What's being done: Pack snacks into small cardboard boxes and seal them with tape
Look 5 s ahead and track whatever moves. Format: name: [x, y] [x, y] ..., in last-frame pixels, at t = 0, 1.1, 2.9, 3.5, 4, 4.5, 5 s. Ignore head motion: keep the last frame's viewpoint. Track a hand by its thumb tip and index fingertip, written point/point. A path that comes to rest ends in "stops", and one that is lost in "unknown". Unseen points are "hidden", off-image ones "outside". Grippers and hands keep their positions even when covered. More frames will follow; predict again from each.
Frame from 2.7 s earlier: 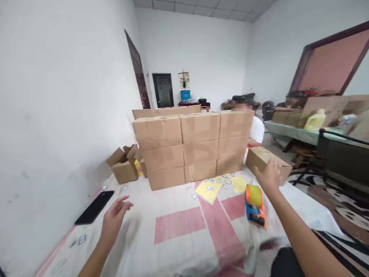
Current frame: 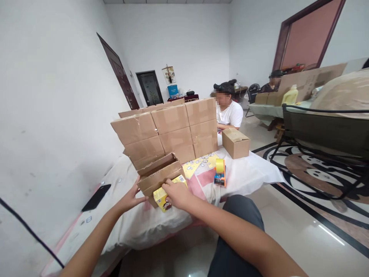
small brown cardboard box: [160, 177] hidden [167, 185] [173, 182] [177, 185] [179, 187] [181, 184]
yellow snack box: [170, 192] [179, 200] hidden [172, 174] hidden hidden hidden
right hand: [167, 199]/[165, 190] [186, 202]/[189, 191] unknown

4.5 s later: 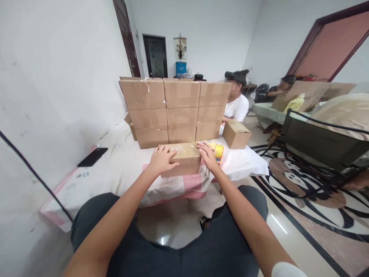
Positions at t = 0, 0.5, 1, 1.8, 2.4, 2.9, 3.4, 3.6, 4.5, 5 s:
strip of clear tape: hidden hidden hidden hidden hidden [215, 166] [211, 169] [211, 173] [210, 173] [213, 176]
left hand: [178, 163]/[178, 152] [178, 161]/[177, 150] [177, 160]/[176, 148] [213, 159]/[212, 162] [219, 162]/[217, 167] [217, 172]/[216, 176] [212, 170]/[211, 175] [211, 169]/[210, 177] [215, 171]/[210, 180] [219, 178]/[212, 188]
right hand: [201, 149]/[198, 147] [217, 150]/[218, 152] [216, 148]/[216, 153] [229, 150]/[219, 151] [224, 149]/[219, 156] unknown

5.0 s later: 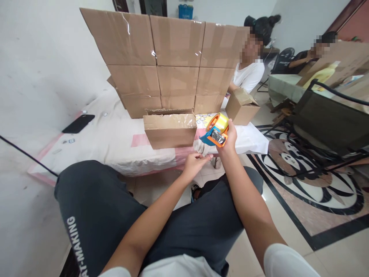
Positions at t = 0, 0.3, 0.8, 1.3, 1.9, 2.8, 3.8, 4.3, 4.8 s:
orange and blue tape dispenser with yellow roll: [216, 131] [222, 125] [208, 130] [209, 127] stops
strip of clear tape: [206, 152] [206, 158] [198, 153] [191, 137] [175, 122] [160, 104] [161, 117] [165, 119] [169, 119]
left hand: [212, 154]/[204, 164] [211, 154]/[209, 156] [196, 143]/[197, 142] [190, 138]/[189, 135] [166, 124]/[154, 117] [164, 127]/[164, 116] [166, 129]/[163, 124] [166, 130]/[162, 125] [163, 127]/[164, 122]
right hand: [230, 116]/[219, 120] [235, 113]/[226, 118] [216, 118]/[218, 118] [193, 128]/[194, 132] [186, 118]/[185, 123] [164, 100]/[168, 100] [166, 118]/[166, 113] [169, 112]/[178, 110] [173, 109]/[179, 116]

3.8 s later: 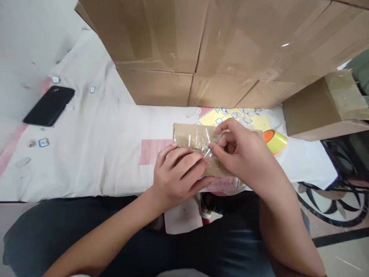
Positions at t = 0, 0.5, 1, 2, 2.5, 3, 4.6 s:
small brown cardboard box: [209, 150] [212, 153] [200, 151] [214, 166] outside hidden hidden
strip of clear tape: [205, 148] [214, 153] [222, 156] [247, 191] outside hidden hidden
red snack bag: hidden hidden hidden [103, 62] [103, 62] [103, 62] [60, 43]
left hand: [213, 176]/[207, 164] [212, 177]/[206, 167] [208, 171]/[215, 167] [205, 181]/[217, 182] [202, 172]/[211, 177] [195, 165]/[198, 164] [68, 49]/[60, 39]
right hand: [213, 146]/[216, 139] [221, 134]/[236, 128] [229, 125]/[230, 134] [259, 230]/[290, 172] outside unknown

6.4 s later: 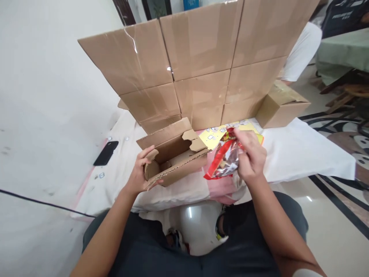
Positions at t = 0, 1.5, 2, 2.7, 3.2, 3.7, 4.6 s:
small cardboard box with notched flaps: [173, 155] [158, 154] [140, 163] [156, 155] [160, 158] [170, 155] [171, 154]
red snack bag: [226, 156] hidden [164, 138] [178, 148] [178, 148] [178, 148] hidden
left hand: [162, 178]/[152, 164] [157, 180]/[155, 163] [144, 180]/[138, 168] [148, 178]/[140, 151] [150, 190]/[154, 154] [153, 162]/[144, 144] [153, 161]/[151, 157]

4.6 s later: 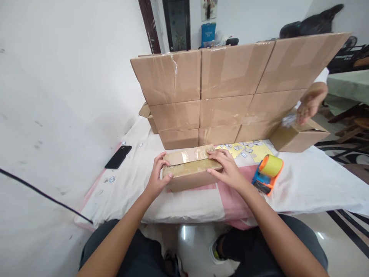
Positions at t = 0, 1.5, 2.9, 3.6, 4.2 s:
orange and blue tape dispenser with yellow roll: [268, 174] [271, 182] [290, 229] [330, 226] [342, 233]
small cardboard box with notched flaps: [192, 168] [199, 177] [211, 198] stops
left hand: [171, 172]/[169, 167] [181, 174]/[177, 163] [305, 245]/[294, 239] outside [305, 255]/[288, 258]
right hand: [207, 170]/[207, 160] [272, 176]/[273, 177] [304, 219]/[283, 208] [350, 211]/[335, 199] [358, 224]/[346, 203]

